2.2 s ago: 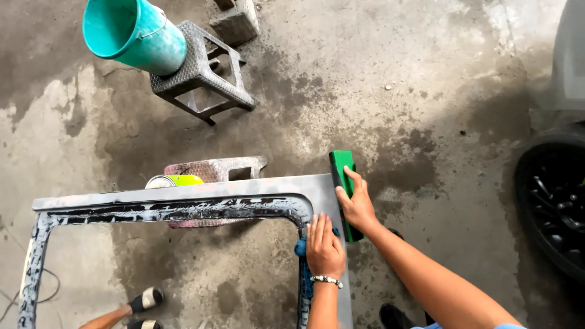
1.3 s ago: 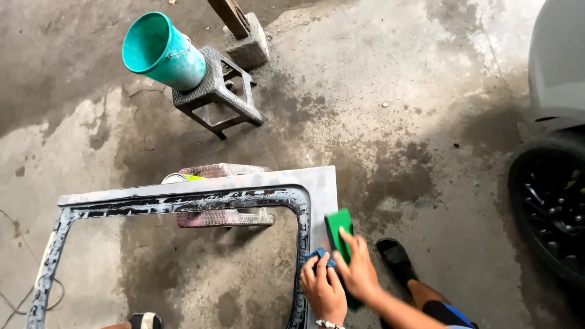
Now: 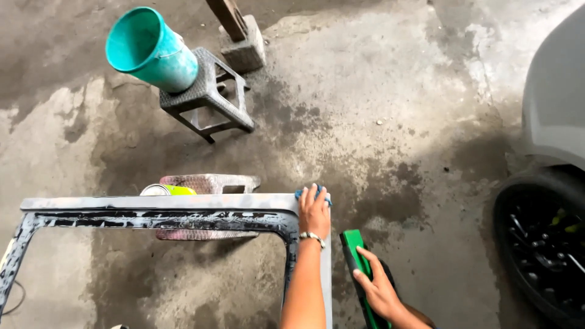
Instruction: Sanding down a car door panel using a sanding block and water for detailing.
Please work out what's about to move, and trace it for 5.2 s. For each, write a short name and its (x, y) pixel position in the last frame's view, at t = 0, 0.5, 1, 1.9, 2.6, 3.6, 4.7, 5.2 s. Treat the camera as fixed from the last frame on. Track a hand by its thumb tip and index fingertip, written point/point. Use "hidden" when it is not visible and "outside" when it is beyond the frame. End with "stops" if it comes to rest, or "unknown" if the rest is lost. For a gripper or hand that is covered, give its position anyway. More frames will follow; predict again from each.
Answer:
green sanding block: (364, 279) (358, 257) (357, 315) (348, 216) (334, 186) outside outside outside
blue wet rag: (313, 195) (315, 219) (323, 321) (327, 254) (313, 184) outside outside outside
left hand: (326, 201)/(325, 187) (326, 231)/(326, 216) outside/(336, 321) (333, 261)/(322, 241) (317, 189)/(308, 173) outside outside outside
right hand: (356, 272)/(359, 249) (350, 246)/(356, 224) (346, 305)/(354, 276) (335, 211)/(342, 187) (326, 181)/(334, 161) outside/(345, 296) outside/(344, 318) outside/(346, 307)

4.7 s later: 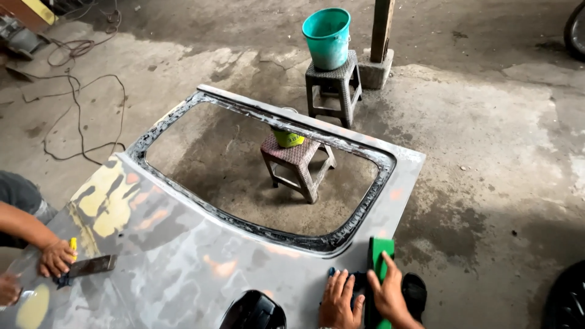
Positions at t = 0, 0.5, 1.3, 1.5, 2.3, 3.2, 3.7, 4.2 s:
green sanding block: (379, 283) (383, 278) (373, 285) (381, 273) (382, 276) (377, 279) (401, 225) (422, 183)
blue wet rag: (347, 279) (349, 276) (344, 275) (349, 276) (351, 273) (349, 276) (377, 222) (398, 193)
left hand: (362, 297)/(351, 276) (360, 293)/(349, 274) (356, 291)/(349, 273) (356, 291)/(350, 272) (358, 286)/(352, 270) (361, 290)/(355, 271) (390, 240)/(384, 221) (407, 207)/(402, 191)
right hand: (370, 273)/(386, 252) (374, 269)/(390, 247) (367, 282)/(384, 258) (374, 265)/(391, 244) (374, 270)/(389, 245) (370, 286)/(378, 256) (394, 223)/(407, 201) (413, 176)/(427, 162)

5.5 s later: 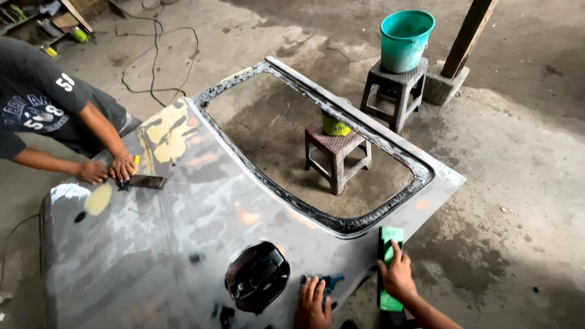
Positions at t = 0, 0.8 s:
right hand: (379, 263)/(396, 240) (385, 269)/(405, 249)

